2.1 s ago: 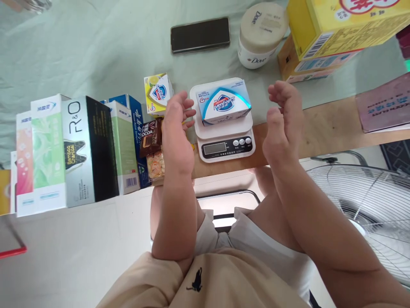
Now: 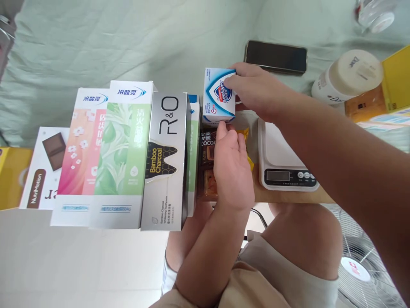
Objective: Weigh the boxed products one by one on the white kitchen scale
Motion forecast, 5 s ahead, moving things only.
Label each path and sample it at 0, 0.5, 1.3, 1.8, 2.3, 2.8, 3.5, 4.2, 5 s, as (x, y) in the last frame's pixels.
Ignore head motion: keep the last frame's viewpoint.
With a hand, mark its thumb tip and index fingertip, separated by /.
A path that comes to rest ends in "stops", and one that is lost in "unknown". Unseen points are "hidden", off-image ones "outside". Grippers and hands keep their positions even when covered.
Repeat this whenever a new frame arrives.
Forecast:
round cream Dove jar: (350, 77) (350, 77) (350, 77) (349, 72) outside (380, 109) (365, 122) (365, 122) (348, 123)
left hand: (211, 135)/(217, 119) (214, 132)/(221, 119) (400, 60)/(397, 73) unknown
right hand: (224, 86)/(219, 85) (250, 68)/(247, 80) (379, 96)/(363, 94) (358, 93)/(343, 84) (390, 86)/(374, 65) (381, 135)/(359, 106) (380, 143)/(358, 130) (366, 144)/(349, 136) (316, 155)/(364, 114)

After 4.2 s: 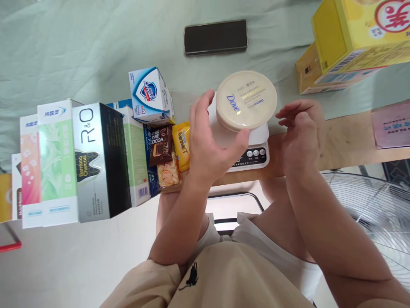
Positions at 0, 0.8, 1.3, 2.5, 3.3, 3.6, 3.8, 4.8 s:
round cream Dove jar: (246, 103) (244, 104) (243, 103) (177, 77) (180, 77) stops
left hand: (250, 135)/(218, 93) (244, 134)/(222, 95) (241, 132)/(225, 94) unknown
right hand: (293, 116)/(281, 111) (244, 137)/(272, 89) (236, 141)/(268, 79) (184, 101)/(164, 59) (162, 60)/(146, 28) (240, 61)/(228, 41) (256, 92)/(263, 70) (361, 75)/outside

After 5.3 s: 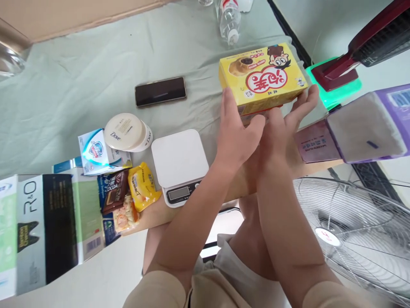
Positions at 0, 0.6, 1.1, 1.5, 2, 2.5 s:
yellow cream puff snack box: (264, 79) (227, 80) (177, 146) (172, 163) (167, 170) (167, 170)
left hand: (254, 113)/(242, 84) (212, 149)/(191, 96) (129, 189)/(135, 172) (115, 200)/(137, 192) (121, 187)/(126, 187) (107, 187)/(127, 183)
right hand: (265, 116)/(309, 85) (259, 131)/(275, 97) (220, 163)/(215, 153) (223, 161)/(216, 168) (231, 155)/(224, 166) (237, 149)/(224, 152)

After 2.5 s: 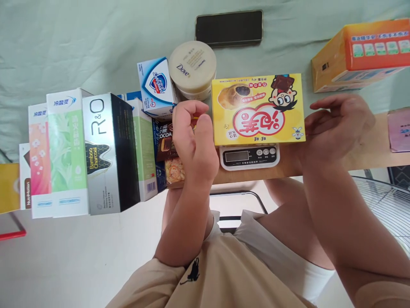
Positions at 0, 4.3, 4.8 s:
orange soap multipack: (364, 56) (364, 56) (392, 52)
left hand: (207, 104)/(213, 113) (344, 100)/(335, 99) (373, 34)/(393, 51)
right hand: (344, 103)/(314, 108) (362, 95)/(404, 67) unknown

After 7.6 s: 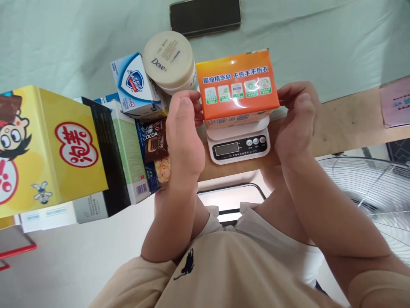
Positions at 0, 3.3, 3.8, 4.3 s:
orange soap multipack: (238, 88) (79, 78) (89, 73) (89, 73)
right hand: (299, 97)/(273, 100) (23, 39)/(34, 52) unknown

